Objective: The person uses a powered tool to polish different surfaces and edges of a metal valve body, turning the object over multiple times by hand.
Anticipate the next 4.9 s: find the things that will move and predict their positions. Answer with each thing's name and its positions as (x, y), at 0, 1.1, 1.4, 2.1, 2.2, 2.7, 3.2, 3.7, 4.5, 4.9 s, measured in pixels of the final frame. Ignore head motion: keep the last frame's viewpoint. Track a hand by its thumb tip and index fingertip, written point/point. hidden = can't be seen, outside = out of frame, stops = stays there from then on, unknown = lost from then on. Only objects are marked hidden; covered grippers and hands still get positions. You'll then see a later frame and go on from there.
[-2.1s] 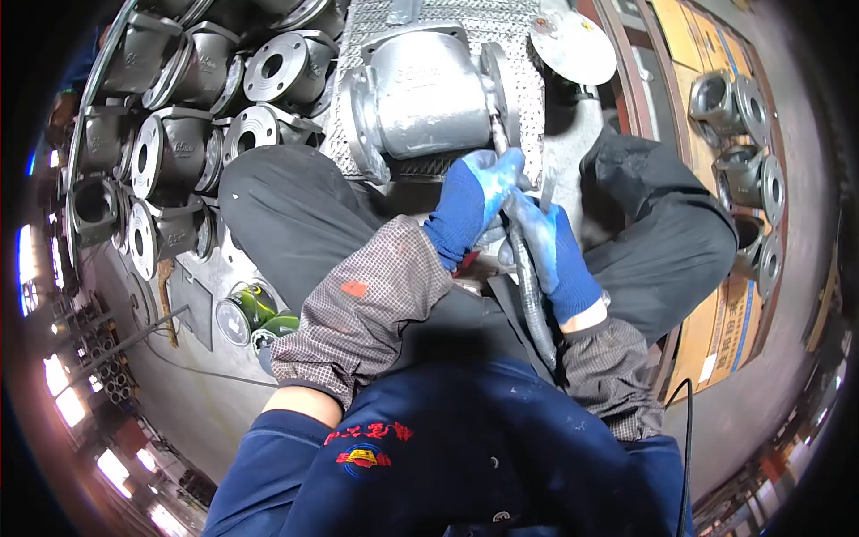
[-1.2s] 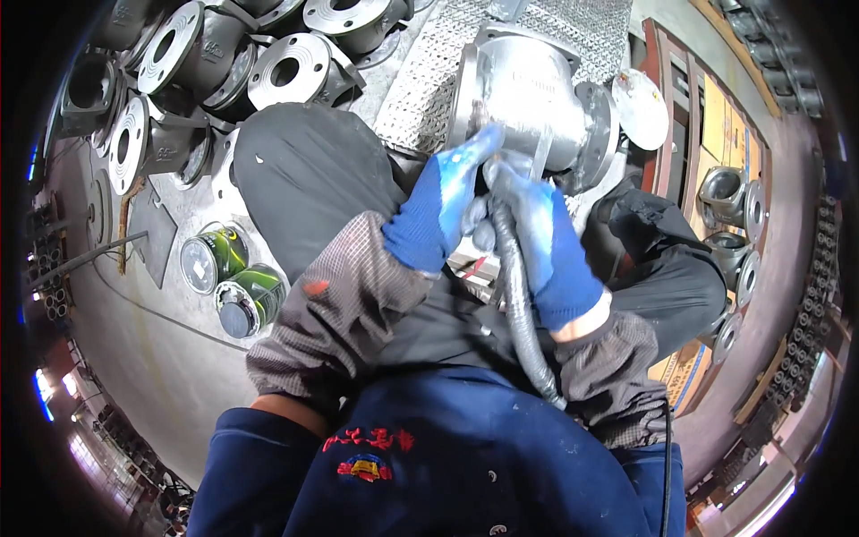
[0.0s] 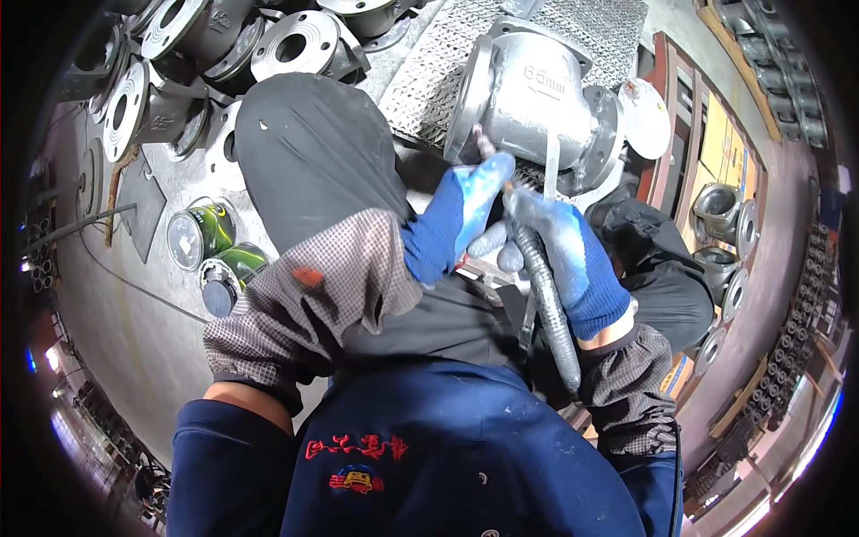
flanged metal valve body: (536, 102) (522, 103) (522, 98) (524, 112) (523, 112) (528, 117) (533, 119) (521, 115) (538, 126) (530, 124)
rotary grinder with ribbed hose: (513, 201) (599, 163) (592, 163) (625, 103) (615, 97) (614, 88) (619, 89) (617, 187) (565, 226) (596, 236)
thin flat metal file: (548, 201) (619, 164) (609, 156) (650, 104) (641, 98) (637, 86) (643, 89) (640, 193) (591, 234) (620, 254)
left hand: (502, 159)/(518, 180) (458, 62)/(465, 50) (476, 38)/(484, 47) (522, 80)/(502, 44) (519, 81)/(493, 43) (522, 90)/(485, 41) (529, 91)/(482, 29) (482, 90)/(512, 68) (502, 75)/(530, 46) (496, 54)/(519, 23)
right hand: (523, 189)/(489, 224) (603, 145)/(590, 143) (598, 132)/(579, 131) (630, 109)/(608, 88) (622, 101)/(601, 82) (619, 89)/(598, 69) (623, 91)/(606, 71) (624, 171)/(606, 164) (578, 215)/(544, 205) (605, 232)/(579, 220)

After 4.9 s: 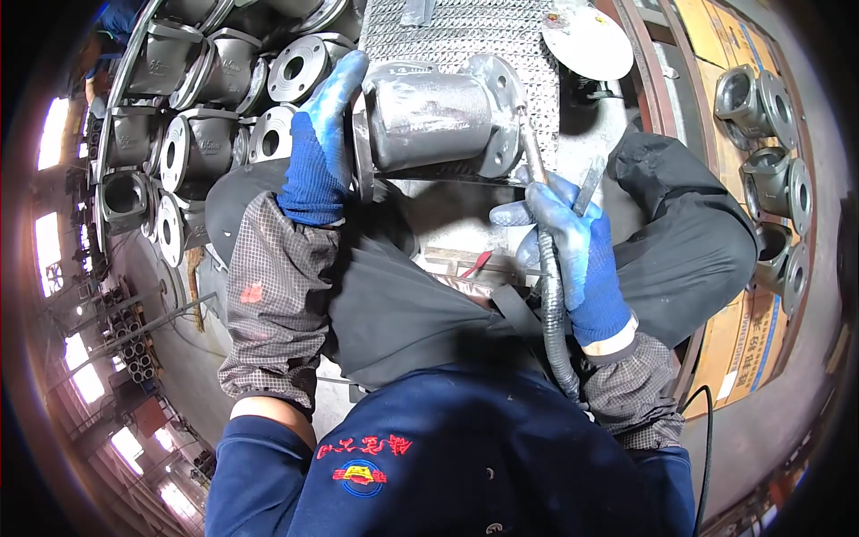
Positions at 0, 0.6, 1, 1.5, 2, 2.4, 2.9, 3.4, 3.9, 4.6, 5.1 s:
flanged metal valve body: (429, 121) (448, 112) (461, 104) (447, 101) (434, 119) (434, 117) (447, 112) (451, 111) (452, 111) (450, 115) (417, 84)
rotary grinder with ribbed hose: (541, 195) (521, 187) (591, 182) (545, 159) (542, 143) (550, 142) (456, 187) (464, 189) (460, 192) (585, 158) (561, 150)
thin flat metal file: (581, 204) (547, 193) (626, 197) (570, 143) (569, 124) (587, 147) (454, 195) (462, 200) (457, 204) (615, 166) (591, 158)
left hand: (355, 90)/(359, 52) (383, 68)/(381, 41) (448, 114)/(386, 44) (415, 121)/(360, 52) (379, 103)/(363, 60) (366, 79)/(365, 55) (388, 90)/(370, 49) (390, 85)/(372, 46) (373, 60)/(376, 43) (433, 126)/(366, 49) (367, 31)/(367, 15)
right hand: (539, 187)/(522, 185) (516, 177)/(505, 174) (599, 174)/(576, 161) (543, 138)/(538, 138) (536, 123)/(531, 127) (530, 150)/(544, 114) (449, 193)/(454, 148) (453, 198)/(459, 152) (451, 198)/(458, 153) (584, 144)/(578, 131) (556, 143)/(552, 128)

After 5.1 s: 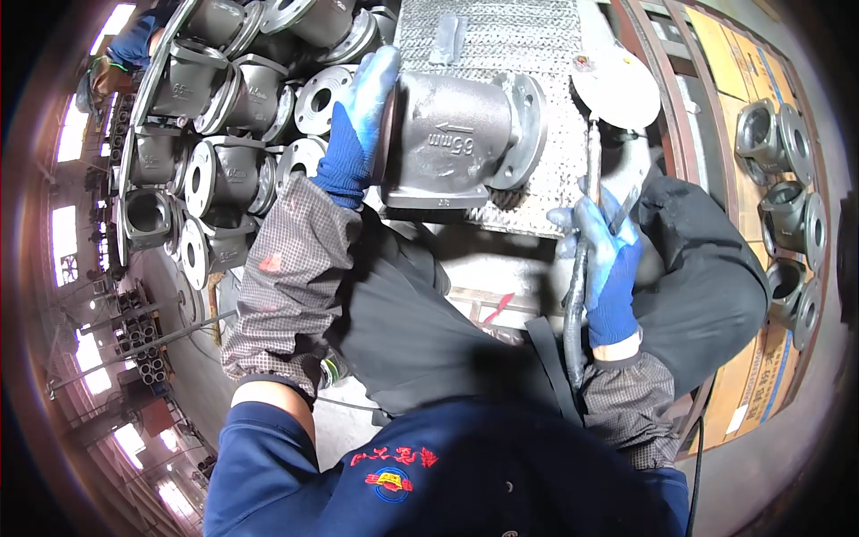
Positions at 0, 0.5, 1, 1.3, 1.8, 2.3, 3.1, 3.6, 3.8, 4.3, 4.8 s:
flanged metal valve body: (452, 134) (440, 127) (426, 119) (435, 116) (421, 133) (415, 142) (431, 140) (425, 140) (433, 142) (417, 141) (420, 140)
rotary grinder with ribbed hose: (591, 208) (563, 201) (518, 185) (392, 164) (383, 207) (383, 217) (375, 223) (373, 212) (403, 224) (435, 249) (422, 252)
thin flat metal file: (619, 217) (594, 209) (566, 190) (424, 154) (417, 201) (416, 206) (404, 226) (407, 204) (435, 209) (461, 235) (443, 242)
left hand: (403, 76)/(402, 56) (357, 54)/(394, 56) (347, 73)/(373, 47) (370, 85)/(365, 57) (365, 112)/(353, 79) (345, 140)/(336, 101) (363, 137)/(343, 107) (362, 143)/(338, 110) (369, 136)/(346, 107) (314, 112)/(352, 92) (328, 117)/(341, 89)
right hand: (586, 203)/(582, 184) (557, 202)/(556, 179) (516, 196)/(504, 185) (385, 154)/(377, 170) (378, 191)/(363, 205) (378, 206)/(365, 223) (363, 218)/(362, 223) (370, 204)/(357, 215) (397, 218)/(388, 230) (423, 242)/(420, 251) (412, 245)/(410, 257)

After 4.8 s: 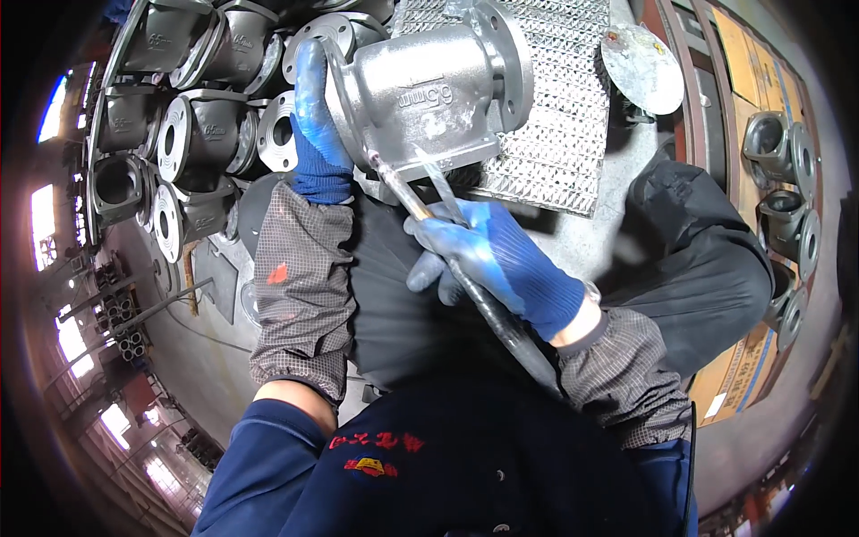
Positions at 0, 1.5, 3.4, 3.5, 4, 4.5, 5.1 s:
flanged metal valve body: (424, 97) (464, 79) (545, 92) (545, 92) (545, 92) (513, 95) (421, 125)
rotary grinder with ribbed hose: (429, 226) (615, 157) (587, 166) (622, 175) (557, 243) stops
thin flat metal file: (455, 215) (650, 152) (594, 222) (602, 203) (630, 129) (648, 57) (565, 48)
left hand: (320, 66)/(337, 35) (453, 44)/(362, 34) (598, 158)/(615, 165) (612, 181)/(614, 183) (386, 52)/(418, 64) (399, 48)/(445, 46) (334, 86)/(379, 69)
right hand: (422, 218)/(413, 230) (621, 142)/(587, 145) (586, 213)/(604, 212) (617, 195)/(619, 190) (663, 110)/(651, 102) (610, 53)/(602, 69) (515, 54)/(515, 73)

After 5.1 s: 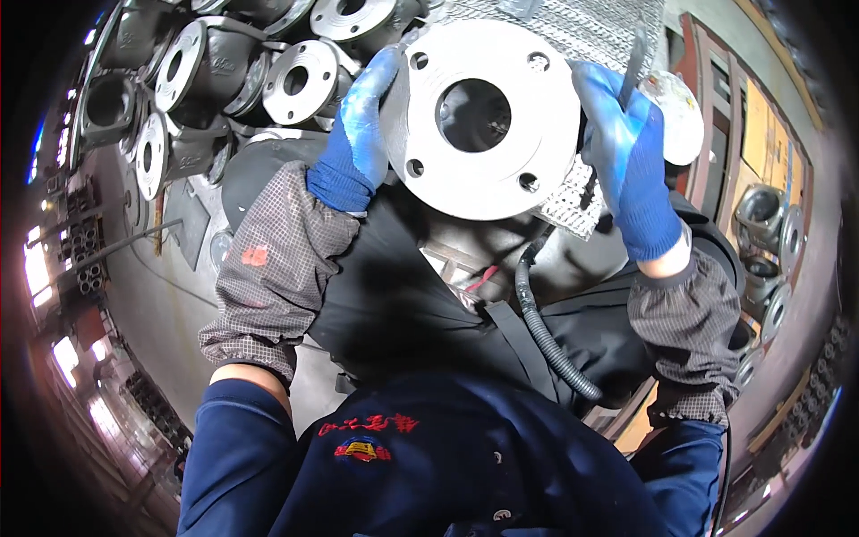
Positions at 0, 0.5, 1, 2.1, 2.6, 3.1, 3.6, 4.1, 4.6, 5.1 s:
flanged metal valve body: (481, 121) (524, 121) (518, 118) (586, 163) (524, 119) (513, 120) (518, 121) (517, 119) (506, 118) (509, 125)
rotary grinder with ribbed hose: (532, 251) (532, 251) (589, 248) (524, 230) (581, 184) (550, 170) (540, 174) (543, 176) (538, 156) (633, 216)
thin flat metal file: (627, 91) (624, 221) (616, 213) (583, 232) (570, 121) (550, 109) (559, 119) (574, 129) (561, 101) (666, 160)
left hand: (386, 51)/(433, 46) (433, 43)/(465, 50) (418, 46)/(429, 36) (507, 173)/(527, 158) (429, 126)/(457, 82) (442, 124)/(455, 116) (443, 125)/(461, 106) (439, 119)/(460, 107) (437, 114)/(453, 108) (417, 127)/(426, 90)
right hand: (581, 81)/(571, 96) (606, 216)/(609, 212) (595, 211)/(594, 217) (546, 240)/(498, 242) (563, 169)/(544, 152) (550, 156)/(525, 138) (545, 167)/(522, 145) (560, 186)/(526, 163) (549, 154)/(520, 166) (647, 222)/(602, 192)

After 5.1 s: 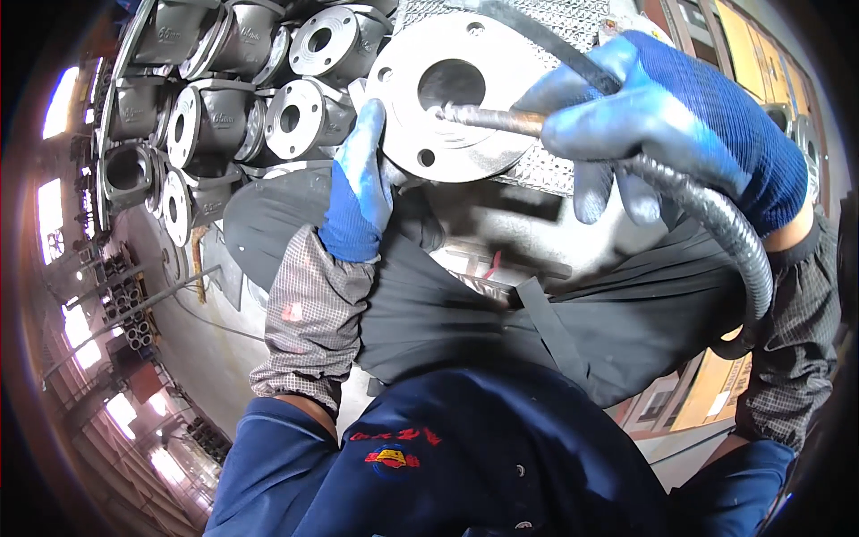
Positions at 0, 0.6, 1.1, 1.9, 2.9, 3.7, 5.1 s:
flanged metal valve body: (451, 99) (523, 98) (554, 142) (536, 38) (447, 44) (419, 25) (475, 37)
rotary grinder with ribbed hose: (557, 129) (642, 69) (668, 105) (634, 32) outside outside outside
thin flat metal file: (584, 67) (673, 62) (703, 111) (661, 22) outside outside outside
left hand: (380, 127)/(386, 95) (469, 92)/(466, 89) (580, 188)/(557, 156) outside (382, 35)/(379, 11) (364, 11)/(375, 0) (401, 4)/(419, 1)
right hand: (582, 134)/(538, 125) (629, 59)/(630, 54) (664, 107)/(655, 94) (625, 19)/(621, 24) outside outside outside

